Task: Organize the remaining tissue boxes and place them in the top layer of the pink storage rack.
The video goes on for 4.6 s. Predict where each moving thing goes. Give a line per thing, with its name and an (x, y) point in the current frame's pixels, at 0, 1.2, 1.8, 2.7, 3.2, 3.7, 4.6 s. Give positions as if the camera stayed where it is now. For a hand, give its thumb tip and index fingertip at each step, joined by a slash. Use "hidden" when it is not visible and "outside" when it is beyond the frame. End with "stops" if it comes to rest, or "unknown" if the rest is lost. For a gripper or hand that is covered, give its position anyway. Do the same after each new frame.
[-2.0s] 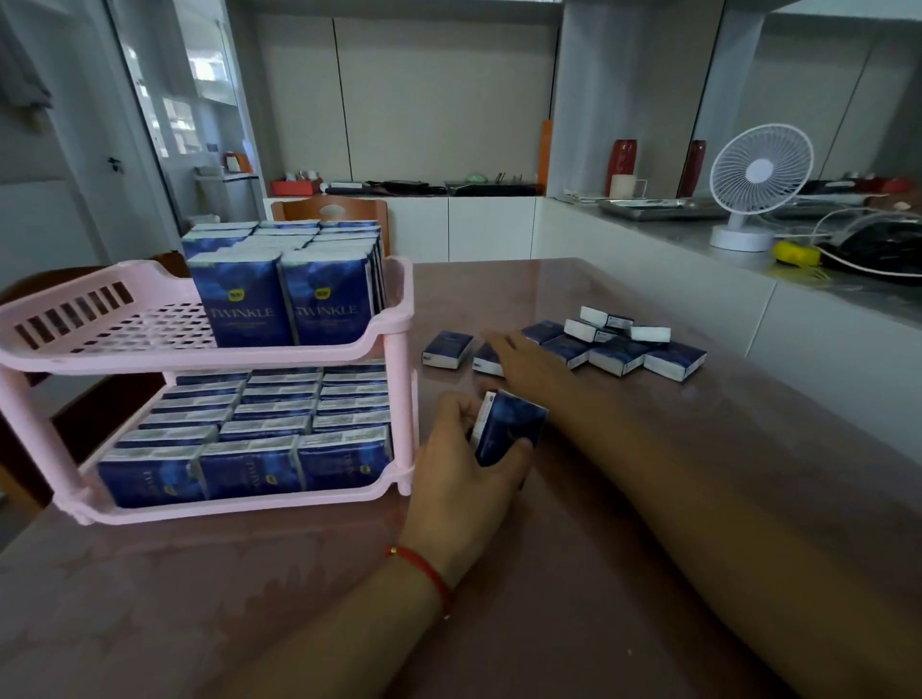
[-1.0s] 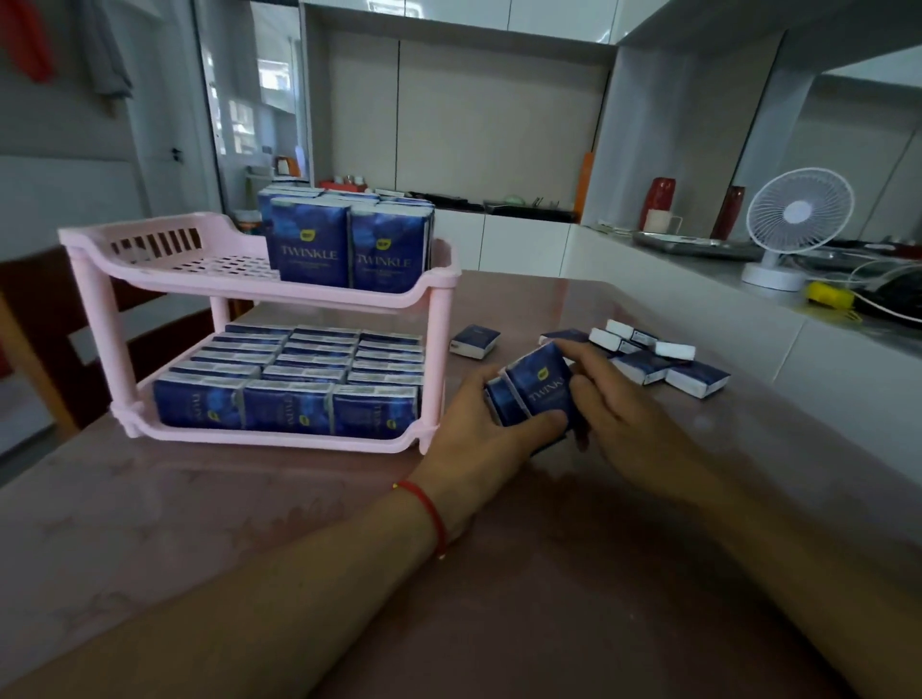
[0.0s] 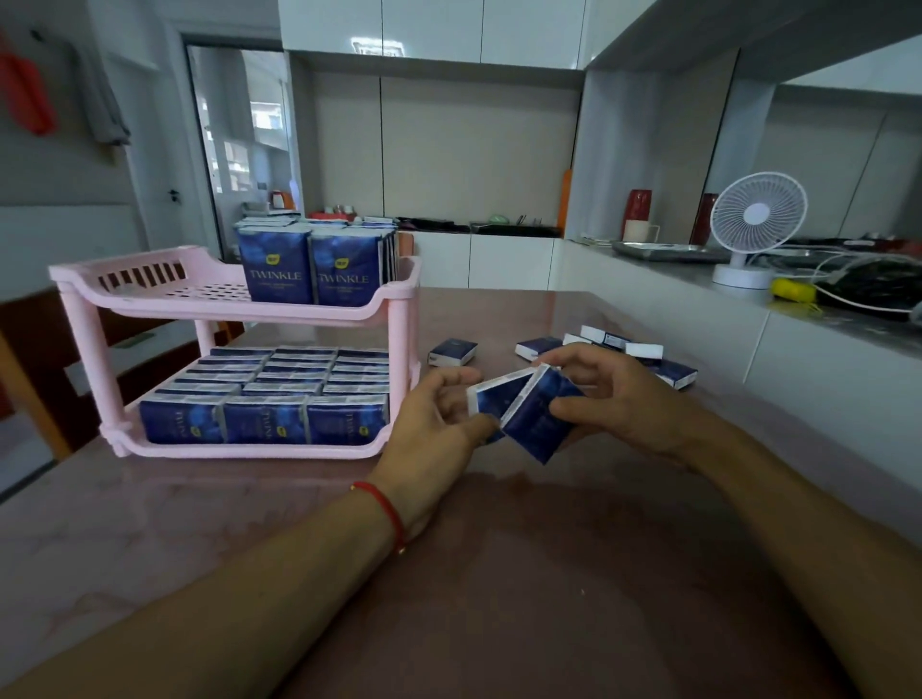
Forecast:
blue tissue pack: (497, 399) (462, 426) (164, 209) (257, 246) (256, 253) hidden hidden
blue tissue pack: (543, 414) (475, 444) (153, 219) (251, 258) (251, 264) (228, 259) (228, 259)
left hand: (494, 424)/(485, 381) (470, 472)/(465, 396) (148, 248)/(155, 184) (250, 291)/(255, 253) (247, 298)/(260, 272) (124, 207)/(140, 161) (535, 450)/(555, 413)
right hand: (550, 404)/(538, 365) (473, 442)/(469, 376) (405, 342)/(421, 325) (417, 368)/(417, 348) (411, 369)/(405, 351) (442, 356)/(433, 350) (644, 395)/(663, 385)

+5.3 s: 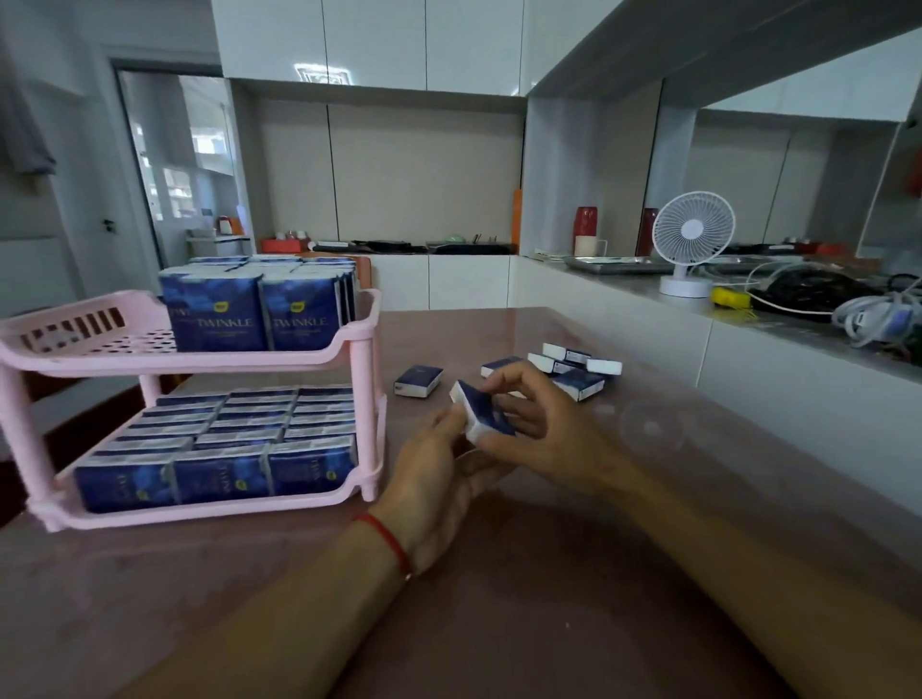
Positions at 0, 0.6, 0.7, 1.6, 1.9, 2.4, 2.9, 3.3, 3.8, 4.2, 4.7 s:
blue tissue pack: (481, 412) (497, 437) (495, 435) (453, 422) (476, 441) (482, 499) outside (99, 281) (123, 300) stops
blue tissue pack: (578, 383) (578, 383) (569, 398) (506, 421) (512, 454) (483, 497) (47, 316) (144, 301) (159, 314) (164, 312) (168, 313)
left hand: (475, 404)/(494, 391) (502, 432)/(485, 426) (498, 431)/(488, 421) (505, 427)/(476, 397) (511, 479)/(495, 412) (495, 482)/(477, 400) (75, 309)/(73, 245) (150, 285)/(160, 243) (139, 344)/(142, 246) (168, 343)/(178, 312) (174, 339)/(168, 312)
right hand: (475, 441)/(488, 398) (561, 409)/(568, 372) (556, 409)/(565, 384) (522, 377)/(504, 388) (487, 412)/(487, 372) (467, 430)/(459, 413) (358, 396)/(336, 397) (393, 423)/(370, 416) (394, 415)/(369, 411) (393, 421)/(368, 417) (396, 425)/(373, 424)

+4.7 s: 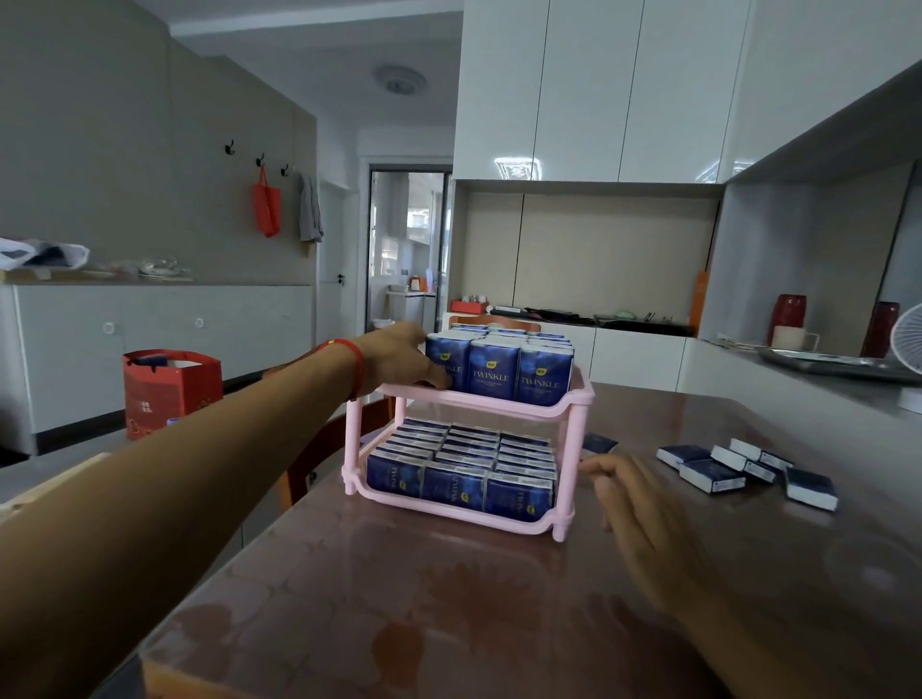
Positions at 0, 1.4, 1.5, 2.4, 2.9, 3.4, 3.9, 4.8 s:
blue tissue pack: (759, 454) (698, 491) (700, 507) (679, 522) (670, 507) (678, 534) (510, 474) (420, 335)
blue tissue pack: (712, 476) hidden hidden (735, 499) (712, 546) (692, 554) (504, 497) (417, 345)
left hand: (446, 381)/(441, 361) (682, 537)/(665, 488) (694, 527)/(658, 476) (671, 524)/(666, 500) (660, 536)/(674, 497) (704, 568)/(670, 513) (500, 500)/(527, 433) (414, 346)/(423, 323)
right hand: (604, 480)/(579, 475) (715, 470)/(715, 488) (719, 470)/(714, 499) (717, 498)/(725, 492) (730, 505)/(710, 495) (692, 528)/(679, 491) (529, 504)/(547, 444) (533, 473)/(571, 404)

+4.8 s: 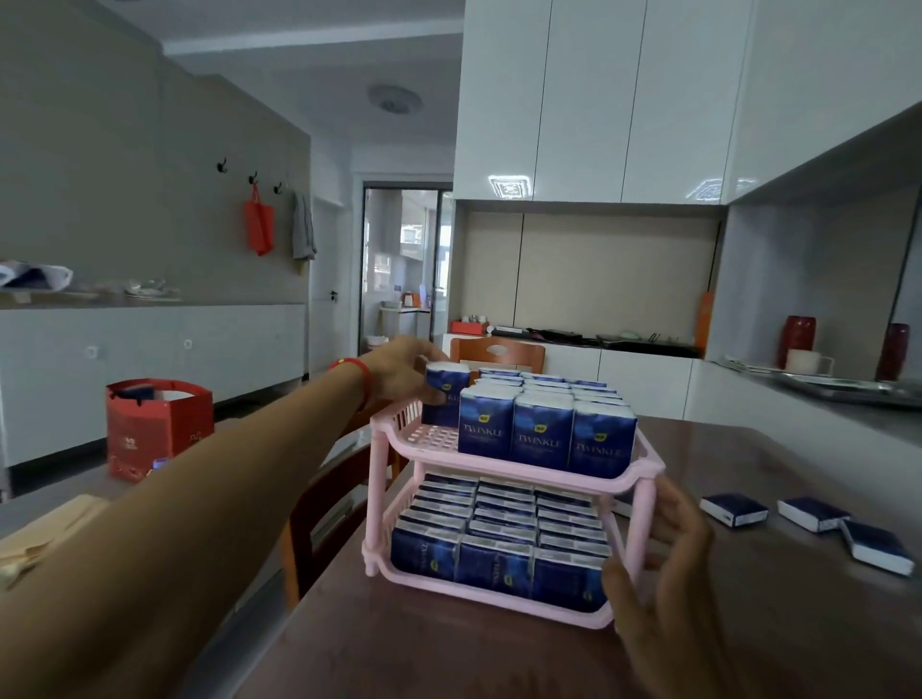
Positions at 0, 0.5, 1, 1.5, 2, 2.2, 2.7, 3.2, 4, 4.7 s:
blue tissue pack: (877, 546) (877, 546) (877, 546) (877, 546) (878, 549) (865, 557) (792, 612) (774, 600) (792, 618) (520, 480)
blue tissue pack: (812, 515) (812, 515) (812, 515) (812, 515) (812, 515) (812, 515) (812, 515) (812, 524) (819, 648) (522, 513)
left hand: (442, 397)/(448, 369) (451, 403)/(460, 375) (418, 351)/(429, 313) (836, 653)/(852, 637) (840, 642)/(820, 593) (831, 639)/(813, 584) (787, 604)/(770, 571) (768, 589)/(755, 567) (833, 653)/(804, 575) (529, 517)/(515, 446)
right hand: (597, 561)/(642, 480) (599, 567)/(640, 482) (605, 558)/(649, 489) (835, 585)/(838, 594) (877, 572)/(871, 535) (872, 557)/(862, 551) (825, 553)/(819, 563) (824, 538)/(819, 532) (838, 589)/(836, 592) (766, 579)/(756, 611)

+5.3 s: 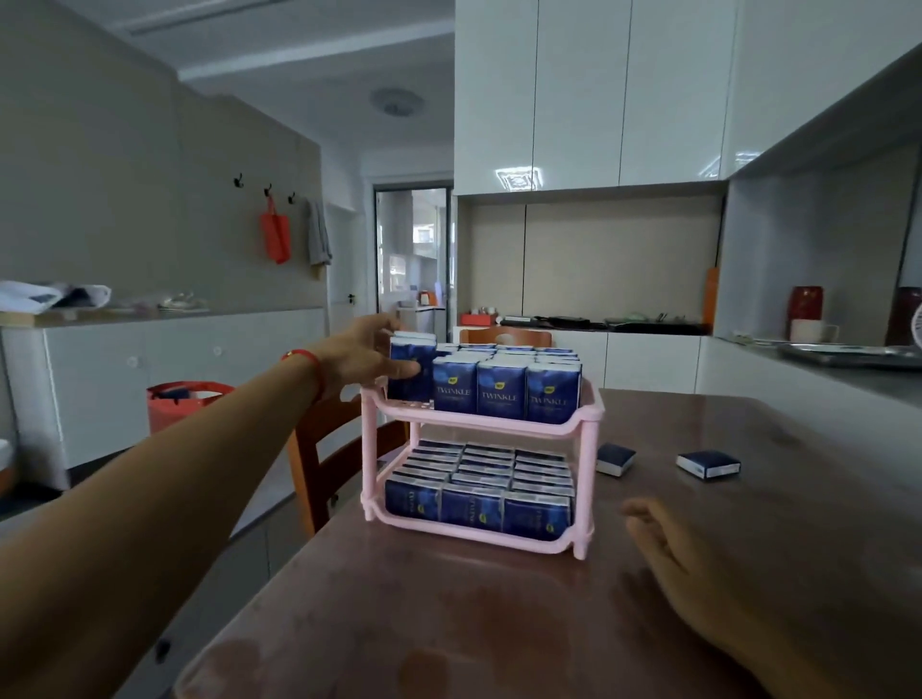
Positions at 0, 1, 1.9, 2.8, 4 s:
blue tissue pack: (614, 458) (614, 458) (614, 458) (645, 485) (675, 553)
left hand: (411, 374)/(408, 345) (419, 388)/(415, 366) (696, 586)/(719, 548) (645, 569)/(652, 553) (662, 524)/(652, 524)
right hand: (628, 521)/(618, 512) (624, 528)/(613, 524) (680, 546)/(674, 521) (635, 501)/(649, 483) (686, 488)/(707, 480)

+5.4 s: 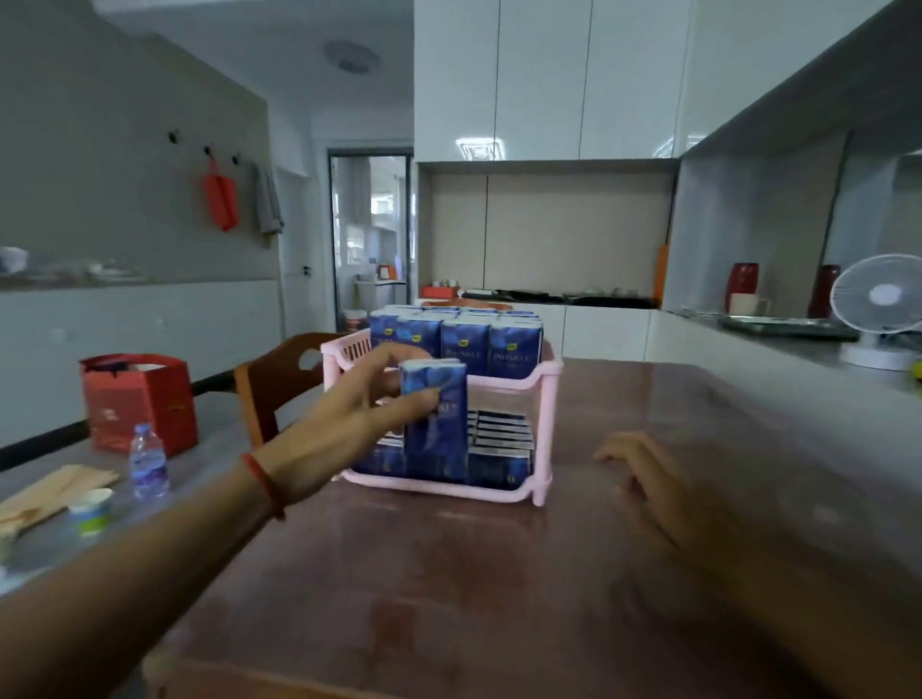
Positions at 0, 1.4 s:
blue tissue pack: (435, 425) (376, 341)
left hand: (429, 396)/(433, 371) (361, 391)/(346, 348)
right hand: (609, 484)/(592, 460) (558, 499)/(565, 429)

